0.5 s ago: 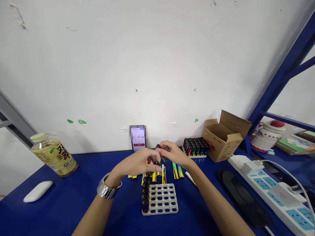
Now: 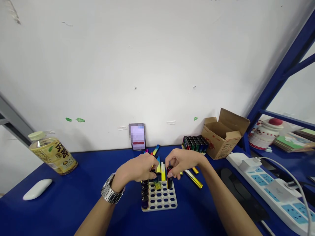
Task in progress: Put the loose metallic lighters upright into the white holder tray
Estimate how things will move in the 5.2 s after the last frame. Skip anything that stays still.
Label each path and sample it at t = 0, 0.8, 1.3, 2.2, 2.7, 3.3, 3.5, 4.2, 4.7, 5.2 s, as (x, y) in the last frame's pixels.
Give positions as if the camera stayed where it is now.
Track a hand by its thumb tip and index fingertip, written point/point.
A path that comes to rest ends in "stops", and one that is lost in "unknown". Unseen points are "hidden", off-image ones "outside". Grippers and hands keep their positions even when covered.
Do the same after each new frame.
blue-gold metallic lighter: (157, 179) (151, 176) (152, 178) (152, 178) (152, 178) (152, 178) (152, 178) hidden hidden hidden
pink-gold metallic lighter: (170, 178) (152, 186) (153, 185) (153, 185) (153, 185) (153, 185) (153, 185) (153, 185) hidden hidden
blue-gold metallic lighter: hidden hidden hidden hidden (147, 136) (148, 138) (148, 138) (155, 153) (154, 186) (153, 186)
blue-gold metallic lighter: (156, 151) (156, 151) (156, 151) (161, 144) (169, 141) (169, 140) (171, 139) (166, 145) (168, 192) (155, 195)
left hand: (153, 176)/(149, 174) (150, 176)/(145, 172) (162, 175)/(146, 174) unknown
right hand: (168, 178)/(170, 174) (152, 194)/(165, 187) (160, 154)/(163, 158) (160, 144)/(160, 144) (169, 132)/(168, 144) (170, 134)/(168, 143) (171, 134)/(169, 143) (162, 138)/(166, 147) (168, 191)/(179, 193) (159, 199)/(162, 200)

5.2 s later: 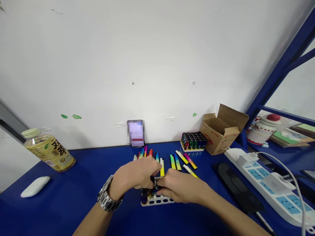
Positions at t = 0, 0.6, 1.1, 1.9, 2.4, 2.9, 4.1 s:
silver-gold metallic lighter: hidden (134, 168) (131, 164) (145, 136) hidden hidden (153, 188)
silver-gold metallic lighter: (162, 167) (162, 167) (163, 165) (168, 135) (167, 136) (166, 137) (161, 167)
left hand: (146, 183)/(151, 181) (141, 155)/(137, 161) (134, 163)/(130, 163) (148, 129)/(149, 137) unknown
right hand: (158, 194)/(160, 195) (160, 165)/(169, 175) (162, 166)/(166, 166) (167, 129)/(166, 134) (167, 130)/(166, 141) (166, 130)/(165, 141) (162, 161)/(165, 169)

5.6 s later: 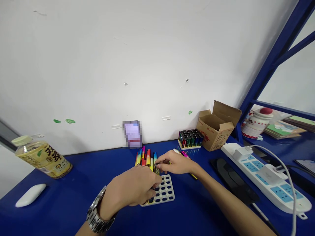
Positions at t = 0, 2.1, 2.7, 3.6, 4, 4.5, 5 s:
blue-gold metallic lighter: (139, 157) (144, 137) (139, 139) (137, 140) (141, 138) (152, 155) (156, 177)
blue-gold metallic lighter: (155, 159) (164, 134) (160, 135) (163, 135) (163, 135) (166, 147) (166, 183)
left hand: (149, 192)/(148, 194) (143, 126)/(149, 138) (139, 128)/(141, 143) (139, 130)/(138, 144) (140, 127)/(144, 141) (160, 158)/(156, 155) (156, 177)/(153, 174)
right hand: (158, 166)/(155, 173) (158, 131)/(162, 139) (155, 134)/(159, 142) (157, 134)/(161, 140) (156, 133)/(161, 140) (158, 151)/(163, 153) (165, 188)/(167, 179)

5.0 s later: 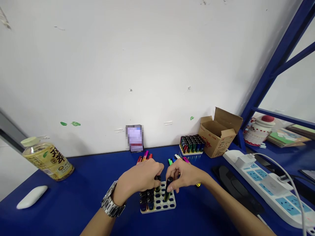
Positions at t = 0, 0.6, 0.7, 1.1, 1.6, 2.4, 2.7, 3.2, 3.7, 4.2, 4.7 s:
white holder tray: (158, 199) (158, 199) (158, 199) (158, 199) (158, 199) (158, 199) (159, 198) (159, 190) (153, 167) (156, 165) (156, 165)
blue-gold metallic lighter: (168, 189) (160, 189) (159, 189) (158, 190) (158, 190) (158, 190) (158, 190) hidden hidden hidden hidden
red-gold metallic lighter: hidden hidden hidden hidden hidden hidden hidden hidden hidden (138, 166) (130, 159)
magenta-gold metallic lighter: (146, 155) (146, 155) (146, 155) (146, 155) (146, 155) (145, 157) (139, 158) (129, 160) (135, 160) stops
silver-gold metallic lighter: hidden hidden hidden hidden hidden hidden (153, 170) (131, 185) (139, 184) (141, 181) (141, 181)
left hand: (157, 183)/(155, 180) (155, 184)/(150, 182) (154, 184)/(151, 181) (156, 179)/(153, 180) (156, 179)/(155, 183) (145, 154)/(142, 156) (154, 157)/(152, 150) (135, 170)/(135, 159) (139, 170)/(139, 159) (138, 167)/(136, 167) (130, 159)/(136, 161)
right hand: (167, 194)/(168, 185) (158, 201)/(172, 189) (156, 202)/(172, 189) (160, 205)/(165, 190) (162, 169)/(167, 173) (151, 156)/(152, 155) (163, 188)/(160, 175) (163, 206)/(161, 183) (155, 177)/(154, 160) (171, 169)/(173, 166) (172, 166)/(171, 161)

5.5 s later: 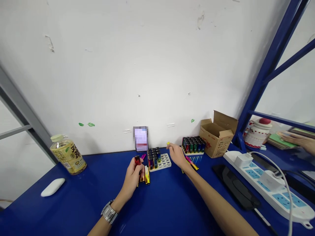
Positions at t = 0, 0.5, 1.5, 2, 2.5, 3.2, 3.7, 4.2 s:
red-gold metallic lighter: (138, 163) (148, 171) (150, 173) (148, 176) (150, 175) (152, 175) (152, 176) (167, 157)
green-gold metallic lighter: (169, 145) (169, 153) (170, 161) (169, 163) (170, 163) (164, 156) (161, 157) (160, 157)
left hand: (143, 162)/(142, 162) (151, 166)/(149, 178) (156, 170)/(151, 182) (156, 171)/(150, 182) unknown
right hand: (171, 147)/(166, 148) (169, 151)/(166, 153) (164, 160)/(171, 168) (164, 161)/(169, 169) (164, 160)/(169, 168) (164, 155)/(162, 156) (165, 157)/(162, 155) (168, 156)/(167, 156)

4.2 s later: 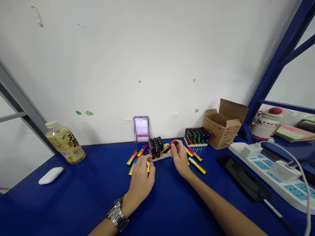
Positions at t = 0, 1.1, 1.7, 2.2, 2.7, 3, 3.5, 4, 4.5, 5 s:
blue-gold metallic lighter: hidden (183, 148) (176, 145) (177, 148) (179, 149) (180, 149) (174, 140) (164, 139) stops
left hand: (151, 161)/(153, 157) (140, 159)/(140, 162) (145, 151)/(146, 153) (146, 155)/(145, 166) (145, 155)/(146, 164) (147, 155)/(145, 167) (144, 151)/(148, 165) (144, 151)/(149, 165) (146, 152)/(149, 165) (148, 154)/(151, 166)
right hand: (170, 145)/(169, 146) (181, 155)/(183, 152) (174, 144)/(173, 148) (172, 144)/(180, 156) unknown

